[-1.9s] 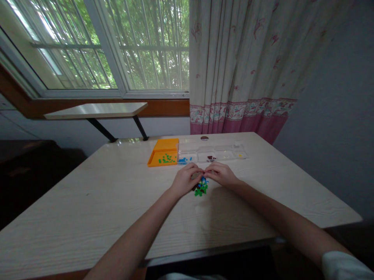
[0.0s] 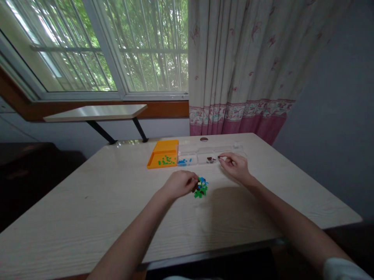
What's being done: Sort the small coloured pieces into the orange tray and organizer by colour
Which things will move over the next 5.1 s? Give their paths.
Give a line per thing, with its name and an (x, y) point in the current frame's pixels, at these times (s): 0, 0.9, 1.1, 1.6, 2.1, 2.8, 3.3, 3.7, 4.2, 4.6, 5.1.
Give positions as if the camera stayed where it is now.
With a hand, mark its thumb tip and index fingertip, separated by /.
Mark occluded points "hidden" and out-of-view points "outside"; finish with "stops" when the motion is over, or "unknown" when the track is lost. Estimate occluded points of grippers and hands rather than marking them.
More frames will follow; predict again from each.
small green piece: hidden hidden hidden hidden (201, 178) (203, 176) (196, 169) (188, 164) (188, 164) (188, 164) (183, 160)
left hand: (195, 181)/(197, 182) (196, 197)/(195, 195) (197, 202)/(194, 196) (194, 195)/(195, 196) (201, 178)/(199, 183) (202, 178)/(201, 176) (194, 172)/(194, 169) (185, 168)/(184, 164) (185, 168)/(185, 164) (186, 167)/(185, 164) (181, 163)/(180, 160)
right hand: (221, 160)/(220, 157) (218, 159)/(218, 158) (218, 159)/(218, 156) (209, 172)/(207, 171) (205, 181)/(202, 177) (206, 178)/(205, 176) (206, 179)/(205, 178) (214, 190)/(206, 193) stops

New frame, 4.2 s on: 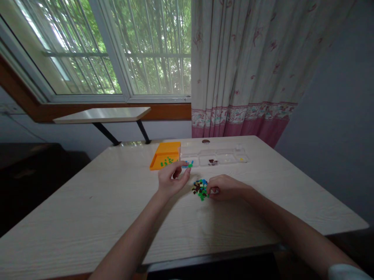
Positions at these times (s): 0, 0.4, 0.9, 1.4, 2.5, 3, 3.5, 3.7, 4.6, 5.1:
small green piece: (190, 166) (190, 166) (186, 162) (168, 159) hidden hidden hidden hidden hidden hidden
small green piece: hidden hidden hidden hidden (205, 180) (189, 161) (190, 162) (190, 162) hidden hidden
left hand: (188, 170)/(187, 166) (188, 169)/(187, 166) (183, 165)/(182, 162) (166, 160)/(165, 156) (202, 182)/(203, 180) (187, 166)/(185, 163) (188, 166)/(187, 163) (188, 167)/(187, 163) (179, 164)/(178, 164) (202, 182)/(203, 181)
right hand: (214, 195)/(210, 196) (214, 196)/(210, 196) (215, 195)/(210, 196) (212, 182)/(211, 182) (206, 183)/(206, 179) (213, 187)/(210, 186) (211, 186)/(209, 185) (211, 186)/(209, 185) (211, 184)/(210, 184) (207, 181)/(207, 181)

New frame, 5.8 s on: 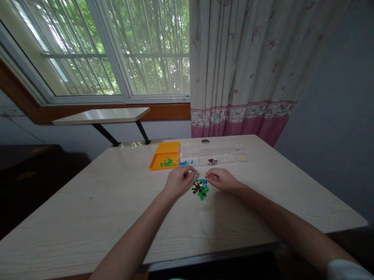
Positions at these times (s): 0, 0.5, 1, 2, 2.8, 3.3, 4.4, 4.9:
small blue piece: (197, 172) (193, 165) (193, 165) hidden hidden hidden hidden hidden
small blue piece: hidden hidden hidden (204, 178) (204, 177) (194, 166) (187, 161) hidden
left hand: (194, 173)/(195, 173) (191, 169)/(190, 168) (191, 169)/(190, 167) (201, 179)/(201, 178) (203, 179)/(203, 179) (193, 170)/(192, 167) (186, 164)/(185, 163) (189, 168)/(188, 168)

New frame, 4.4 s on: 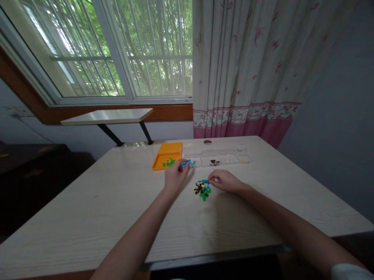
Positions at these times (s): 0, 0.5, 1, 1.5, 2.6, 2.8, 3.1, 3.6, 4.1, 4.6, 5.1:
small brown piece: hidden hidden hidden (206, 178) (207, 180) (207, 180) (207, 176) (222, 159) (222, 159) (220, 159) hidden
left hand: (189, 165)/(187, 163) (191, 168)/(191, 168) (206, 181)/(205, 180) (205, 180)/(204, 179) (204, 182)/(205, 181) (205, 183)/(205, 181) (200, 178)/(200, 177) (193, 182)/(195, 181) (194, 184)/(197, 182) (194, 184)/(197, 182) (196, 180)/(198, 181)
right hand: (211, 182)/(209, 182) (210, 179)/(210, 180) (207, 177)/(208, 180) (207, 179)/(206, 178) (209, 182)/(207, 180) (209, 182)/(207, 181) (211, 178)/(209, 177) (225, 163)/(223, 161) (224, 162)/(222, 160) (221, 162)/(219, 161) (215, 174)/(211, 173)

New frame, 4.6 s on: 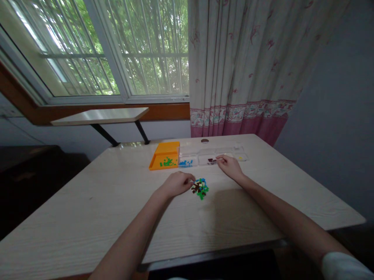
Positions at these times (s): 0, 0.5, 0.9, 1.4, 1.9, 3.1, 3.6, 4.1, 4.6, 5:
small blue piece: hidden hidden (202, 176) (202, 176) (203, 176) (190, 160) (188, 159) (185, 159) hidden hidden
left hand: (192, 183)/(195, 182) (193, 179)/(195, 180) (200, 175)/(201, 177) (202, 175)/(202, 178) (202, 175)/(202, 175) (186, 164)/(186, 162) (184, 162)/(184, 160) (184, 161)/(184, 158) (200, 179)/(201, 175) (200, 177)/(200, 175)
right hand: (219, 160)/(217, 159) (212, 172)/(209, 171) (204, 178)/(203, 175) (205, 178)/(204, 176) (205, 176)/(204, 175) (203, 187)/(201, 186) (203, 185)/(202, 186) (203, 181)/(202, 182) (204, 176)/(205, 179) (204, 177)/(203, 173)

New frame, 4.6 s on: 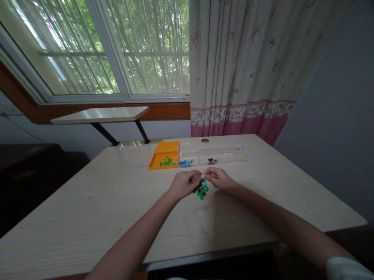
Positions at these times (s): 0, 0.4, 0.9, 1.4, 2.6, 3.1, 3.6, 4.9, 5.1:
small cream piece: (203, 175) (202, 173) (203, 173) (220, 157) hidden hidden hidden hidden hidden
small yellow piece: hidden hidden hidden hidden hidden hidden (204, 175) (210, 169) (223, 156)
left hand: (200, 179)/(201, 175) (200, 177)/(200, 175) (199, 175)/(200, 172) (192, 180)/(197, 179) (191, 180)/(195, 180) (192, 180)/(193, 182) (203, 176)/(204, 177) (196, 172)/(196, 173) (191, 179)/(193, 181)
right hand: (204, 176)/(205, 179) (204, 177)/(203, 172) (205, 176)/(204, 173) (222, 160)/(221, 158) (231, 156)/(230, 153) (207, 177)/(205, 176) (204, 177)/(205, 175) (213, 170)/(210, 169) (225, 159)/(223, 158)

